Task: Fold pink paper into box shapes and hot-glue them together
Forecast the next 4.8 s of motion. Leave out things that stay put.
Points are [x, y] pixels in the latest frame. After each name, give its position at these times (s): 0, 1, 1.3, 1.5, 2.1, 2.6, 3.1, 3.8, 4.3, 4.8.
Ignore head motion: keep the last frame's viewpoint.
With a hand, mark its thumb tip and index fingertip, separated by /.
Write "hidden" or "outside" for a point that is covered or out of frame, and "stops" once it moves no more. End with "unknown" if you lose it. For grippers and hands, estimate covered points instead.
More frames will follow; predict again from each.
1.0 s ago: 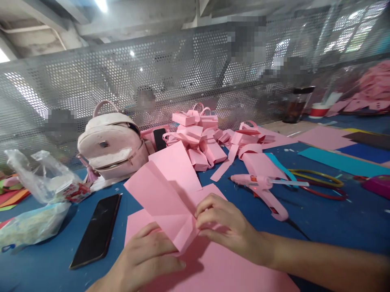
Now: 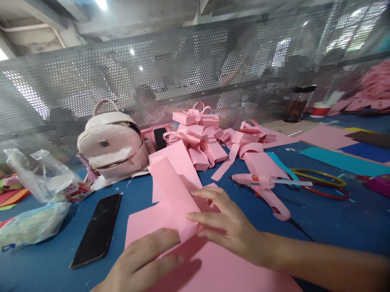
folded pink paper sheet: [178, 204] [174, 202] [163, 206] [155, 209] [152, 209] [157, 208] [164, 209] stops
left hand: [170, 282]/[180, 254] [147, 257]/[172, 254] [138, 257]/[165, 256] [137, 258]/[164, 257] [134, 253]/[162, 255] [139, 268]/[173, 263] [134, 281]/outside [152, 282]/[174, 243] [153, 272]/[167, 232] [152, 274]/[165, 233]
right hand: [200, 228]/[188, 217] [198, 230]/[184, 229] [180, 231]/[179, 233] [177, 225]/[174, 231] [166, 223]/[167, 228] [171, 222]/[172, 229] [177, 212]/[177, 220] [178, 208]/[178, 217] [175, 215]/[175, 221] [173, 208]/[174, 217]

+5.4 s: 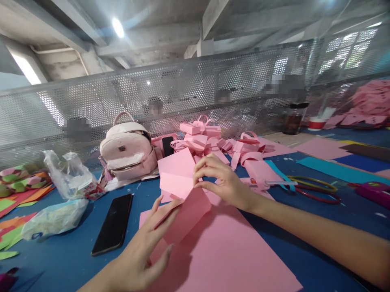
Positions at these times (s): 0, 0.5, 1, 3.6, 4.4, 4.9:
folded pink paper sheet: [186, 203] [185, 200] [174, 180] [174, 200] [174, 212] [174, 213]
left hand: [164, 239]/[179, 211] [162, 237]/[178, 209] [157, 225]/[176, 210] [179, 227]/[186, 225] [184, 248]/[190, 233] [187, 260]/[190, 234]
right hand: [193, 181]/[194, 185] [194, 181]/[197, 183] [204, 180]/[199, 183] [205, 214]/[195, 220] [194, 235]/[196, 222] [203, 236]/[190, 221]

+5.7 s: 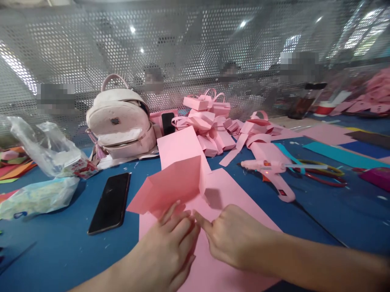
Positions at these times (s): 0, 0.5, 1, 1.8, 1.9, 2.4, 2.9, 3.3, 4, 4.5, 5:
folded pink paper sheet: [180, 200] [185, 210] [192, 217] [208, 183] [209, 186] [217, 193] [203, 229] [207, 217] [200, 207] [199, 212] [199, 215]
left hand: [197, 250]/[204, 226] [193, 273]/[202, 265] unknown
right hand: [215, 231]/[196, 218] [221, 176]/[201, 165] [176, 159]/[171, 168] [248, 135]/[240, 135] [249, 134]/[242, 135] [269, 168]/[243, 159] [237, 191]/[227, 185] [213, 187]/[218, 190] [215, 200]/[230, 201] [214, 206]/[224, 210] [213, 210]/[221, 215]

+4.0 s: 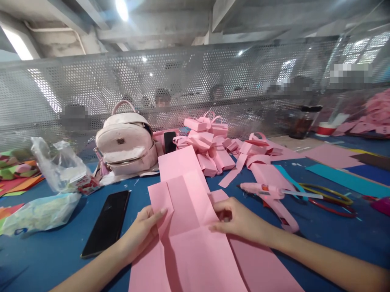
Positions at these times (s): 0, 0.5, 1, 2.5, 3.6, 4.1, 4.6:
folded pink paper sheet: [192, 234] [191, 239] [191, 242] [184, 253] [179, 263] [177, 254] [177, 252]
left hand: [169, 208]/[159, 218] [171, 210]/[164, 220] [170, 212]/[169, 223] [168, 219]/[156, 237] [169, 228]/[169, 234] [165, 220]/[171, 212] [172, 222]/[177, 215]
right hand: [207, 226]/[223, 227] [207, 233]/[217, 238] [206, 237]/[214, 243] [204, 232]/[211, 239] [183, 230]/[194, 241] [185, 233]/[195, 225] [193, 239]/[198, 241]

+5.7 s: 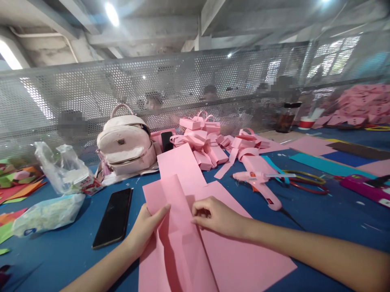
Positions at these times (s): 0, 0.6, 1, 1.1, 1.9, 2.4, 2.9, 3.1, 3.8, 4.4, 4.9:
folded pink paper sheet: [179, 231] [176, 231] [177, 233] [177, 233] [169, 236] [155, 258] [151, 254] [162, 233] [166, 225] [187, 219] [177, 216]
left hand: [171, 203]/[173, 193] [173, 205]/[176, 198] [173, 206]/[176, 200] [174, 207]/[176, 200] [173, 215]/[174, 203] [177, 234]/[181, 228] [186, 227]/[185, 221] [187, 211]/[182, 209] [139, 229]/[129, 199] [187, 259]/[171, 197] [182, 249]/[182, 213]
right hand: [191, 221]/[199, 225] [187, 224]/[183, 228] [190, 213]/[187, 221] [189, 213]/[188, 222] [187, 210]/[181, 220] [181, 235]/[180, 238] [195, 239]/[183, 242] [198, 248]/[199, 245] [200, 252]/[198, 252] [211, 285]/[198, 255] [206, 282]/[196, 248]

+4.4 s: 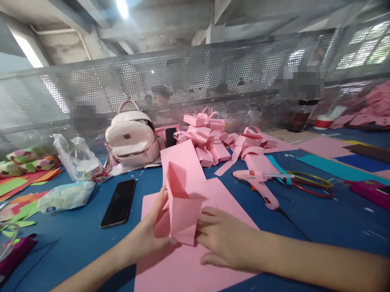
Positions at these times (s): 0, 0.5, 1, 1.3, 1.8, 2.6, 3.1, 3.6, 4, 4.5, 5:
folded pink paper sheet: [183, 209] [173, 206] [186, 200] [185, 198] [185, 198] [189, 208] [190, 209] [186, 204] [189, 199] [183, 199] [185, 184]
left hand: [179, 242]/[169, 189] [176, 234]/[179, 204] [169, 225]/[172, 229] [183, 244]/[188, 239] [185, 242]/[189, 238] [181, 245]/[185, 234] [178, 246]/[184, 234] [178, 236]/[183, 233] [178, 229]/[183, 235] [179, 226]/[182, 230] [189, 207]/[185, 201]
right hand: [199, 266]/[190, 241] [195, 263]/[189, 235] [186, 243]/[190, 232] [188, 239]/[192, 234] [188, 239]/[190, 234] [203, 225]/[194, 224] unknown

